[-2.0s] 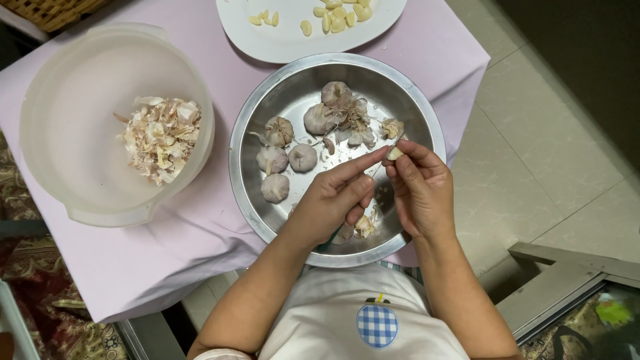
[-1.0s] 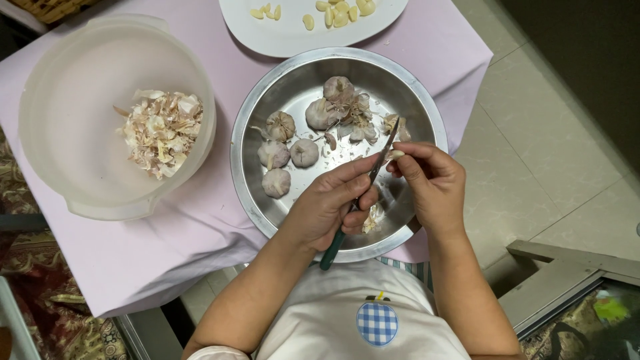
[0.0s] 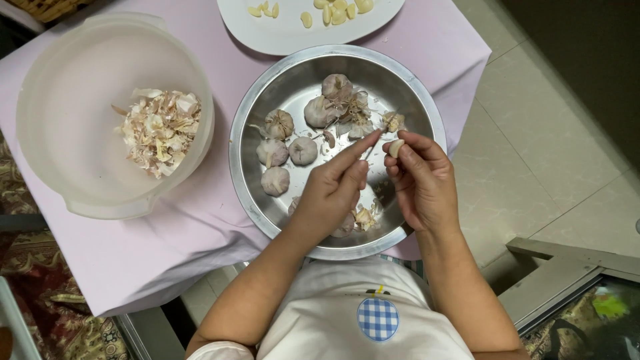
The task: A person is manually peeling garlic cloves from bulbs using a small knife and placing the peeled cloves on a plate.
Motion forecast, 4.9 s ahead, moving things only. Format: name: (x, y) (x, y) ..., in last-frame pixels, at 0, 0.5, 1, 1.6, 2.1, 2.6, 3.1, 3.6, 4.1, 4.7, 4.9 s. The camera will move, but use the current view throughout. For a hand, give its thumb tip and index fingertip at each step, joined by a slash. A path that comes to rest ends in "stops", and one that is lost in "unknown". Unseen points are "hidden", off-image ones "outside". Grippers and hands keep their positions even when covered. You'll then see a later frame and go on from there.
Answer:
small green-handled knife: (364, 160) (370, 171) (378, 166) (375, 166) (364, 167) (370, 146) (347, 148) (355, 158) (363, 166) (359, 169) (357, 171)
plump garlic clove: (396, 148) (392, 145) (394, 142) (394, 141) (387, 149) (376, 132) (357, 128) (368, 138) (376, 145) stops
left hand: (360, 163)/(377, 134) (370, 176)/(384, 136) (373, 171)/(394, 139) (374, 171)/(393, 138) (360, 168)/(376, 141) (358, 159)/(374, 127) (342, 153)/(353, 121) (350, 160)/(363, 127) (360, 176)/(371, 139) (356, 177)/(364, 141) (357, 175)/(371, 139)
right hand: (403, 150)/(402, 136) (401, 153)/(400, 135) (396, 156)/(398, 141) (394, 157)/(397, 144) (393, 151)/(393, 137) (375, 136)/(379, 122) (357, 135)/(360, 120) (373, 144)/(376, 128) (382, 154)/(385, 138) stops

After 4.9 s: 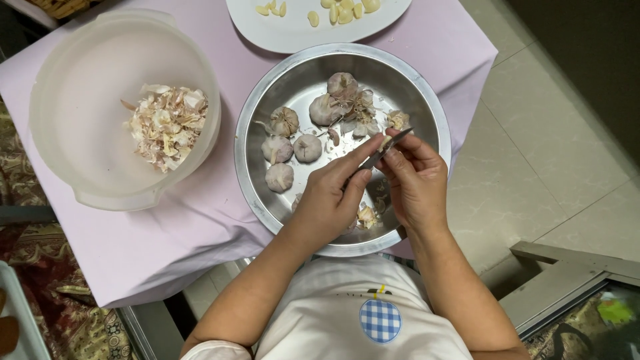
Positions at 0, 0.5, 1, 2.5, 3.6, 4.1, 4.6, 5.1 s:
plump garlic clove: (386, 142) (384, 144) (386, 145) (386, 147) (381, 146) (380, 153) stops
left hand: (367, 169)/(382, 133) (350, 164)/(366, 134) (365, 173)/(382, 139) (364, 178)/(379, 142) (358, 170)/(376, 135) (356, 169)/(371, 148) stops

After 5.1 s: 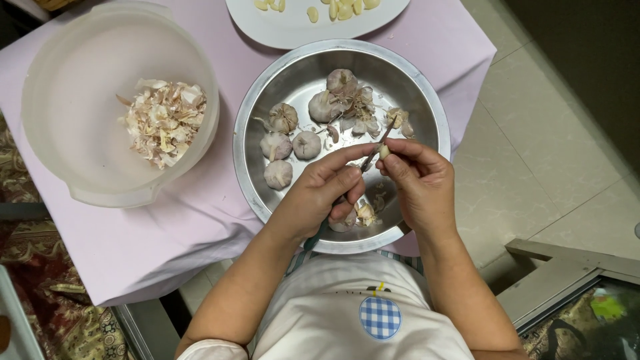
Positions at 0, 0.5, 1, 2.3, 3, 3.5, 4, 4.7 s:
small green-handled knife: (362, 170) (364, 168) (364, 171) (366, 165) (363, 163) (377, 171) (367, 165) (375, 173)
left hand: (356, 169)/(375, 146) (360, 174)/(380, 148) (360, 175)/(377, 147) (360, 173)/(377, 144) (358, 169)/(377, 140) (371, 182)/(390, 150) (363, 177)/(378, 145) (367, 186)/(384, 153)
right hand: (387, 156)/(389, 142) (387, 158)/(392, 146) (399, 158)/(393, 146) (400, 156)/(397, 137) (402, 152)/(396, 136) (398, 152)/(392, 137) (403, 146)/(392, 137) (398, 155)/(398, 140)

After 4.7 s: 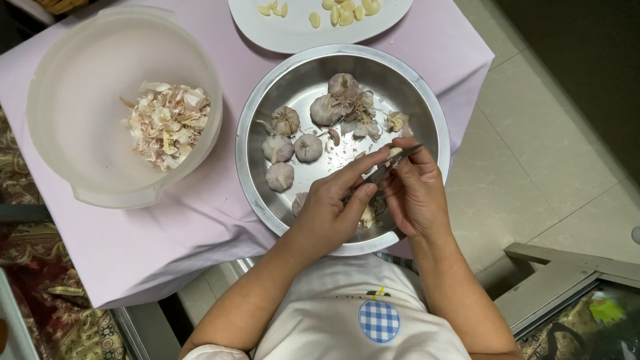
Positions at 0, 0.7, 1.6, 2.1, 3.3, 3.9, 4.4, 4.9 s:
small green-handled knife: (376, 176) (375, 174) (367, 166) (362, 166) (358, 162) (368, 167) (345, 149) (356, 170)
plump garlic clove: (395, 152) (390, 152) (396, 150) (393, 153) (391, 153) (392, 153) (399, 162) (369, 29)
left hand: (368, 189)/(385, 156) (370, 184)/(382, 147) (362, 175)/(379, 139) (358, 171)/(374, 139) (353, 174)/(368, 142) (361, 173)/(381, 140) (337, 157)/(352, 131) (367, 180)/(361, 155)
right hand: (398, 158)/(398, 144) (398, 156)/(399, 147) (400, 162)/(400, 143) (397, 164)/(400, 144) (398, 166)/(393, 143) (400, 163)/(394, 141) (409, 151)/(396, 132) (352, 32)/(343, 21)

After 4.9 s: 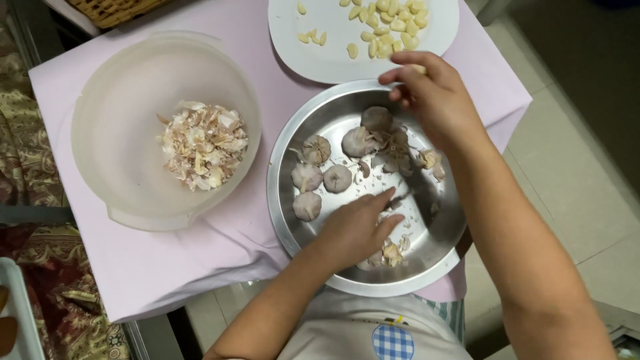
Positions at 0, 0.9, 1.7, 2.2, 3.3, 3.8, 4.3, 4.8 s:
small green-handled knife: (388, 204) (383, 212) (357, 177) (348, 167) (398, 179) (390, 172) (402, 176) (424, 200)
slender garlic clove: hidden hidden hidden (395, 200) hidden (392, 183) (426, 177) (432, 171)
clump of papery garlic husk: (391, 254) (391, 254) (398, 230) (402, 213) (413, 225) stops
left hand: (401, 218)/(393, 188) (373, 220)/(373, 216) (362, 188)/(362, 178) (350, 179)/(353, 168) (393, 190)/(405, 165) (383, 188)/(393, 176) (400, 182)/(404, 160) (419, 206)/(436, 177)
right hand: (400, 71)/(390, 58) (445, 64)/(439, 40) (377, 265)/(369, 242) (408, 203)/(400, 196) (396, 181)/(408, 174) (395, 186)/(401, 176) (432, 182)/(428, 166) (437, 178)/(428, 161)

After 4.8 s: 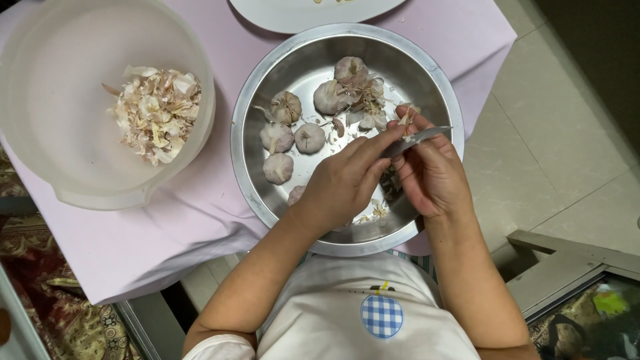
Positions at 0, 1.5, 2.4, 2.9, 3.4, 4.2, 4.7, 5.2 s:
small green-handled knife: (393, 150) (354, 131) (355, 146) (338, 130) (349, 128) (346, 123) (345, 122) (335, 109)
slender garlic clove: (406, 120) (393, 129) (394, 119) (403, 120) hidden hidden hidden hidden
left hand: (389, 157)/(405, 124) (351, 136)/(361, 114) (355, 143)/(366, 120) (331, 140)/(340, 110) (350, 140)/(344, 146) (347, 135)/(349, 115) (346, 134)/(350, 118) (336, 121)/(340, 101)
right hand: (411, 127)/(401, 110) (392, 131)/(394, 121) (393, 126)/(398, 110) (406, 123)/(405, 105) (451, 11)/outside (393, 9)/outside (396, 6)/(396, 2) (353, 75)/(336, 70)

